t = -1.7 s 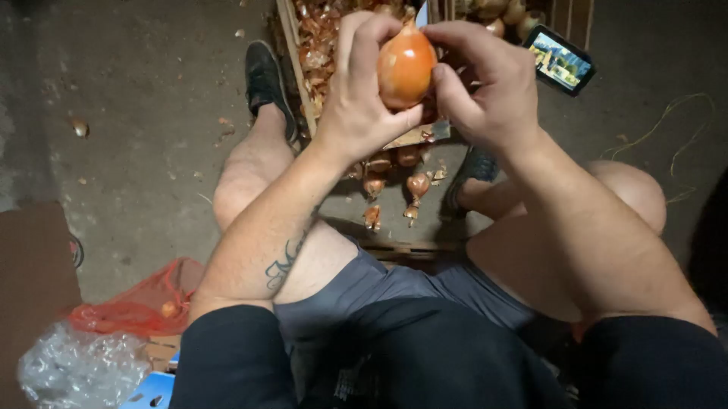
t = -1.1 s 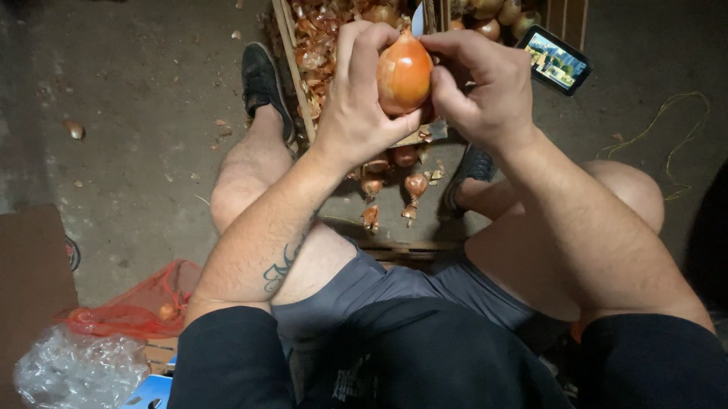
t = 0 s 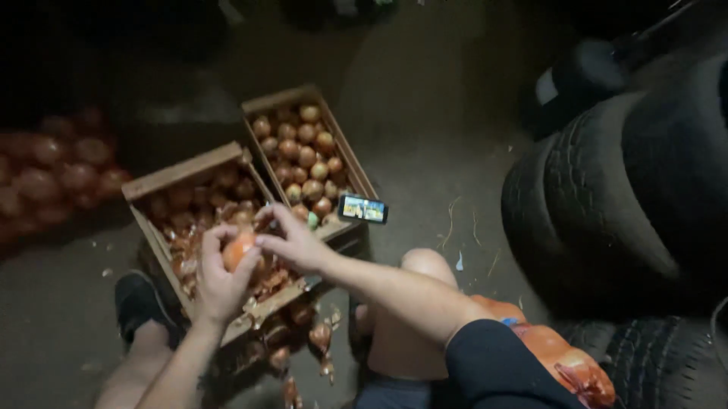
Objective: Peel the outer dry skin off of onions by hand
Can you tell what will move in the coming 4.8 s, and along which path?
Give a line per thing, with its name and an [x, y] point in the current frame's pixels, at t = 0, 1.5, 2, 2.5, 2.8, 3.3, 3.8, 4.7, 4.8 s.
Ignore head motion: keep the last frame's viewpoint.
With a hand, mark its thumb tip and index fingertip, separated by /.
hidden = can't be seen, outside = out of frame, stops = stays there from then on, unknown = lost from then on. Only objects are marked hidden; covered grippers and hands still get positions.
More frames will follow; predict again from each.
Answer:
large orange onion: [240, 251] [242, 249] [256, 246] [302, 162] hidden hidden hidden hidden hidden
left hand: [257, 249]/[234, 230] [217, 231]/[241, 227] [271, 243]/[259, 233] [232, 247]/[222, 240] [228, 268]/[217, 265] [233, 304]/[231, 299] [267, 291]/[242, 300] [231, 287]/[226, 277] [239, 294]/[221, 254]
right hand: [258, 236]/[255, 215] [231, 249]/[226, 220] [261, 214]/[248, 222] [303, 189]/[313, 177] [234, 323]/[211, 298] [311, 402]/[285, 371] [290, 370]/[277, 361] [230, 279]/[228, 262] [228, 288]/[226, 268]

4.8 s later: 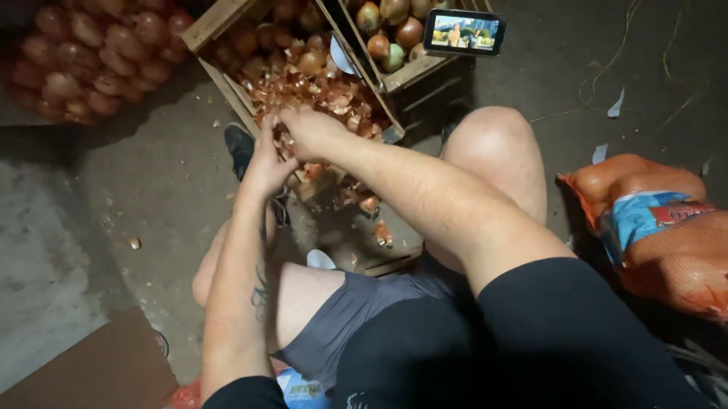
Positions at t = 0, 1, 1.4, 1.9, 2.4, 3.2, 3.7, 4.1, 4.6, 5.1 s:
round brown onion: [284, 139] [260, 89] [280, 96] [272, 97] [264, 107] hidden hidden hidden hidden hidden
left hand: [303, 154]/[278, 109] [269, 91]/[255, 55] [286, 102]/[272, 64] [287, 105]/[276, 65] [238, 84]/[271, 84] [260, 113]/[245, 92] [272, 104]/[269, 94] unknown
right hand: [289, 148]/[285, 126] [266, 63]/[268, 94] [276, 59]/[287, 96] [272, 57]/[267, 65] [262, 132]/[243, 66] [343, 40]/outside [350, 172]/[326, 114] [368, 208]/[344, 167] [336, 207]/[307, 166] [305, 137]/[297, 84]

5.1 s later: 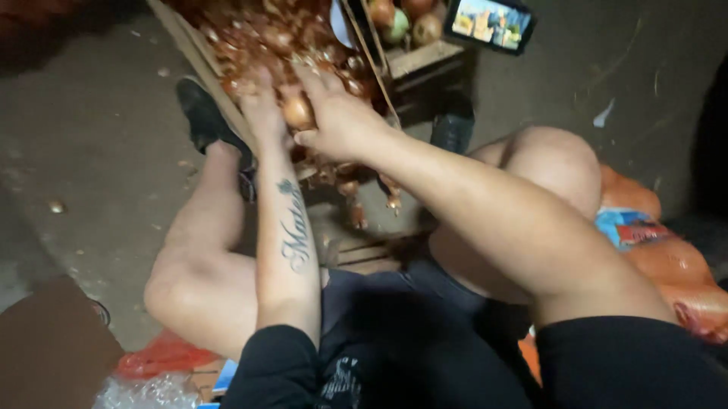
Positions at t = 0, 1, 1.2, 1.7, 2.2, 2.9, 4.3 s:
small yellow onion: [297, 111] [316, 107] [306, 105] [261, 111] [248, 110] [245, 116] [253, 101]
left hand: [262, 66]/[264, 65] [332, 127]/[304, 78] [322, 127]/[287, 73] [225, 118]/[254, 87] [253, 126]/[232, 101] [258, 127]/[239, 91] [269, 120]/[233, 83]
right hand: [299, 138]/[291, 68] [300, 44]/[294, 73] [303, 53]/[293, 74] [265, 146]/[260, 98] [274, 128]/[247, 82] [273, 117]/[266, 117] [282, 101]/[274, 87]

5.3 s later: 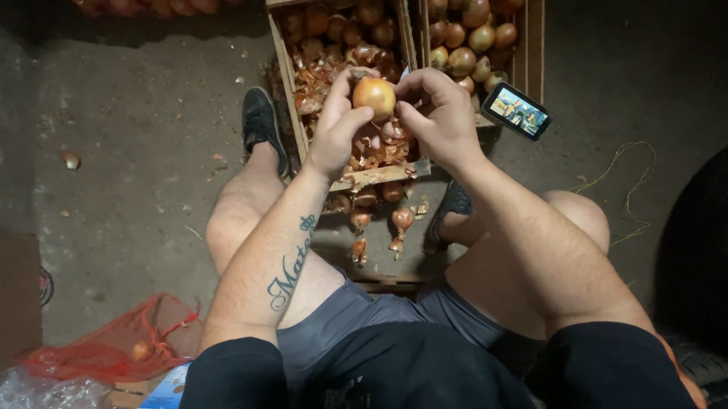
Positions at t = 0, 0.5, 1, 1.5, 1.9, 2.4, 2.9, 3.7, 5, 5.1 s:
small yellow onion: [373, 99] [377, 107] [376, 79] [389, 97] [390, 98] [403, 126] [439, 70] hidden hidden hidden
left hand: [374, 108]/[377, 80] [363, 86]/[377, 80] [376, 95]/[365, 59] [361, 75]/[367, 78] [385, 92]/[389, 76] [397, 106]/[396, 102] [374, 103]/[365, 52] [374, 169]/[372, 150] unknown
right hand: [404, 103]/[399, 93] [369, 131]/[378, 82] [390, 94]/[393, 66] [388, 103]/[381, 73] [389, 102]/[392, 69] [398, 79]/[381, 82] [437, 68]/[452, 53] [383, 240]/[369, 201] [440, 185]/[421, 157] [430, 200]/[418, 167]

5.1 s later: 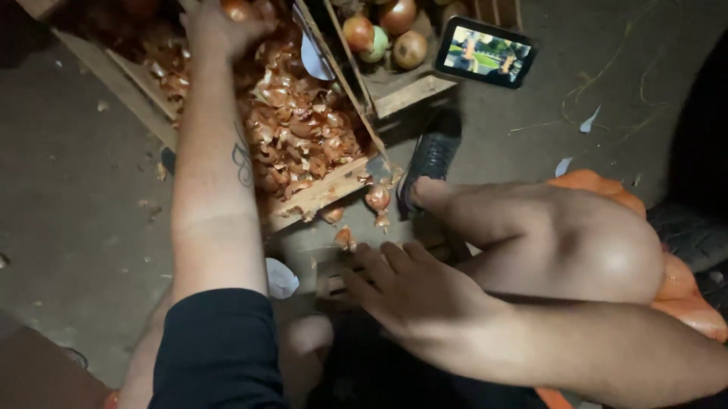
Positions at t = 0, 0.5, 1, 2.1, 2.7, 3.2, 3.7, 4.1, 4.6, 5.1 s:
reddish-orange onion with split skin: [239, 9] [241, 120] [258, 307] [252, 230] [245, 290] [237, 288] [242, 291] [249, 296] [236, 297] [233, 288]
left hand: [273, 24]/outside [271, 139]/[237, 89] [309, 315]/[229, 255] [289, 279]/[234, 228] [271, 315]/[221, 292] [229, 326]/[201, 252] [213, 323]/[221, 259] [212, 303]/[224, 269] [189, 321]/[199, 267] [180, 313]/[181, 314]
right hand: [374, 319]/[345, 272] [285, 246]/[287, 186] [224, 348]/[241, 277] [290, 202]/[298, 188] [241, 271]/[225, 234] [246, 314]/[221, 244] [258, 321]/[227, 251] [256, 328]/[234, 265] [251, 328]/[223, 258] [246, 324]/[224, 247]

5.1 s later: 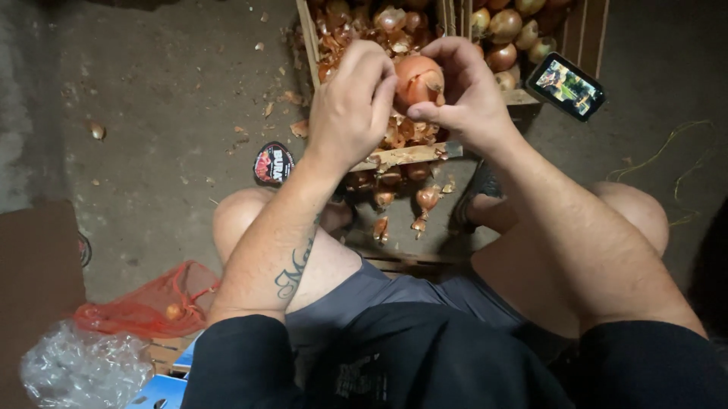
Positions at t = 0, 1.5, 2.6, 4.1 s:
left hand: [389, 77]/[385, 81] [392, 72]/[388, 67] [398, 91]/[396, 84] [384, 84]/[384, 79]

